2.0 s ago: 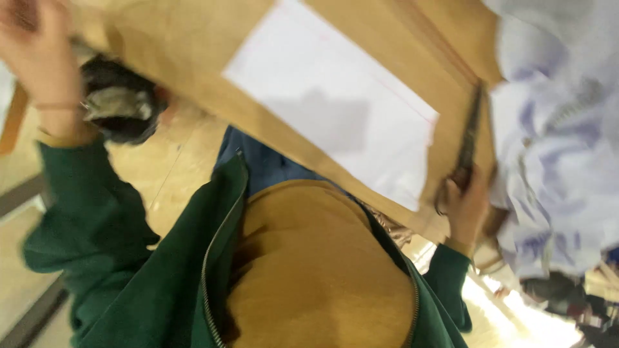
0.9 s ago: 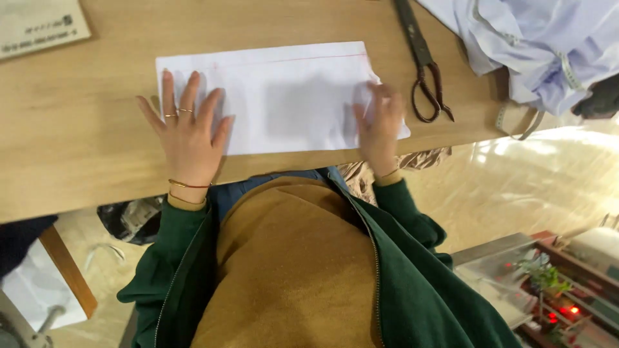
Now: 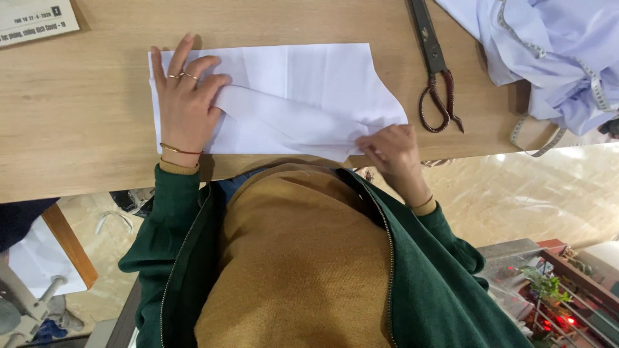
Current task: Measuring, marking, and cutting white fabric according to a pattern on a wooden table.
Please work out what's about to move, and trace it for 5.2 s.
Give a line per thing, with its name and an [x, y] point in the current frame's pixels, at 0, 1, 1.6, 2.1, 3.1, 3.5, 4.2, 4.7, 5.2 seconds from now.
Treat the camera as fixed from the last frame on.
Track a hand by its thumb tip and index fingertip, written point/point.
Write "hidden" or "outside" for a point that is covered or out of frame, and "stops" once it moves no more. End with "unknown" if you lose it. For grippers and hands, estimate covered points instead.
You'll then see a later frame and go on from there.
white fabric piece with red markings: [279, 102] [281, 100] [282, 100] [282, 100] [283, 100] [279, 101] [176, 99] [149, 80] [164, 80]
left hand: [205, 88]/[225, 85] [226, 57]/[222, 61] [229, 51]/[230, 58] [230, 50]/[230, 55] [237, 97]/[237, 101] [227, 101]/[224, 100] outside [215, 92]/[207, 68] [297, 123]/[295, 89]
right hand: [361, 141]/[361, 143] [351, 75]/[357, 68] [349, 77]/[354, 67] [349, 77]/[355, 68] [341, 89]/[355, 65] [362, 119]/[353, 111] [246, 31]/[256, 26] unknown

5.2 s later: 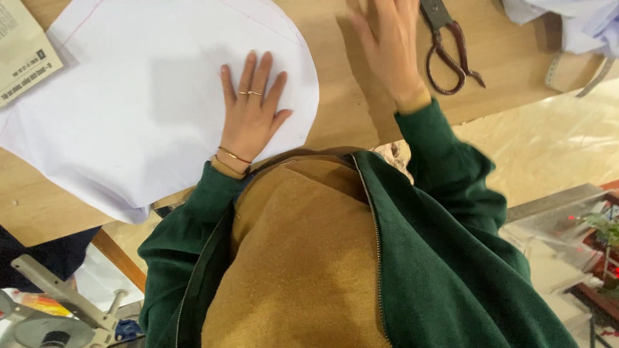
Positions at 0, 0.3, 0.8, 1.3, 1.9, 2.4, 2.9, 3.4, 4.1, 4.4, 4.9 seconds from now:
white fabric piece with red markings: [160, 92] [160, 92] [160, 92] [160, 92] [160, 92] [166, 96] [163, 96] [172, 114] stops
large tailor's scissors: [439, 19] [439, 19] [439, 19] [439, 19] [439, 19] [439, 19] [439, 19] [439, 19] [443, 50] [438, 61] [362, 172]
left hand: [295, 110]/[285, 74] [319, 133]/[323, 93] [315, 141]/[313, 126] [267, 103]/[254, 87] [279, 115]/[268, 105] [202, 59]/[170, 51] [178, 28]/[143, 9] [219, 40]/[189, 3] [318, 140]/[321, 123] [321, 146]/[320, 129] [317, 132]/[320, 131]
right hand: [353, 20]/outside [395, 94]/[405, 75] [383, 112]/[391, 93] [391, 102]/[400, 83] [304, 145]/[297, 133] [311, 144]/[304, 139] [310, 145]/[304, 136] [315, 144]/[309, 137] [452, 83]/[461, 38] [433, 86]/[446, 50] [381, 190]/[356, 172]

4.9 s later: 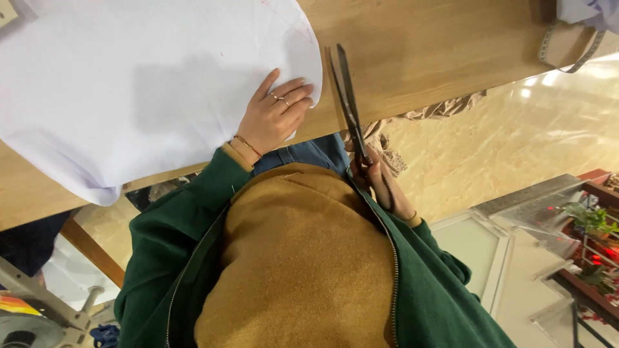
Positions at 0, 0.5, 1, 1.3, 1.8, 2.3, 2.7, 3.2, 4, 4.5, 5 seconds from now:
large tailor's scissors: [357, 140] [333, 120] [335, 111] [340, 111] [346, 106] [346, 93] [345, 85] [345, 68] [342, 49] [340, 39] [330, 32]
right hand: [377, 159]/[349, 146] [342, 135]/[329, 143] [349, 125]/[323, 126] [349, 127]/[329, 126] [356, 125]/[340, 123] [353, 108]/[338, 106] [355, 102]/[340, 100] [351, 86]/[340, 83] [346, 66]/[341, 66] [346, 63]/[344, 50] [340, 50]/[338, 55]

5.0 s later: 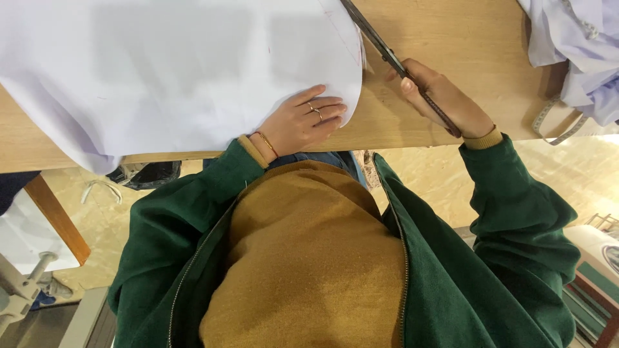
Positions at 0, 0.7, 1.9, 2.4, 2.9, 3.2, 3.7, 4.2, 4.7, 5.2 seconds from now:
large tailor's scissors: [394, 61] [388, 61] [378, 47] [374, 46] [367, 44] [364, 44] [406, 58] [412, 110] [435, 109] [457, 41]
thin white fabric strip: [363, 53] [363, 53] [363, 53] [363, 53] [363, 53] [363, 53] [363, 53] [363, 53] [455, 53] outside
left hand: [337, 123]/[336, 122] [336, 123]/[338, 121] [336, 124]/[334, 123] [337, 124]/[335, 122] [337, 124]/[336, 123] [338, 123]/[336, 123] [341, 128]/[341, 119] [305, 83]/[306, 50] [323, 98]/[335, 59] [335, 91]/[342, 44]
right hand: [398, 81]/[385, 80] [394, 88]/[382, 85] [372, 69]/[374, 69] [367, 68]/[374, 73] [359, 64]/[371, 75] [356, 65]/[370, 76] [404, 73]/[389, 87] [411, 141]/[406, 125] [435, 133]/[423, 124] [449, 82]/[482, 50]

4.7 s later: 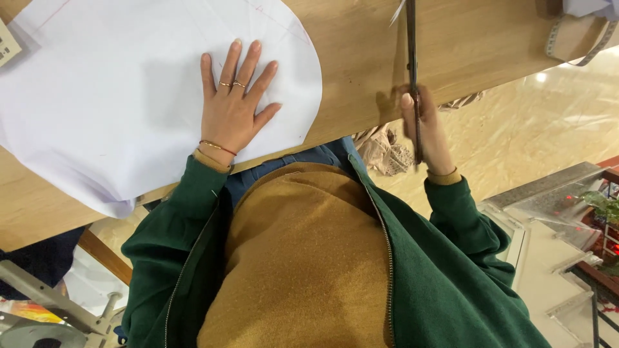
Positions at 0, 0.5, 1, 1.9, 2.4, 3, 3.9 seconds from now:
white fabric piece with red markings: [155, 92] [155, 92] [155, 92] [157, 63] [175, 55] [188, 33] [204, 48]
large tailor's scissors: [413, 72] outside outside outside stops
thin white fabric strip: [398, 12] outside hidden hidden hidden hidden hidden
left hand: [283, 100]/[278, 60] [294, 90]/[280, 44] [179, 144]/[152, 126] unknown
right hand: [404, 99]/[396, 93] [406, 42]/outside [360, 55]/[378, 11] outside [351, 68]/[350, 47] [292, 83]/[301, 66] [295, 146]/[293, 132]

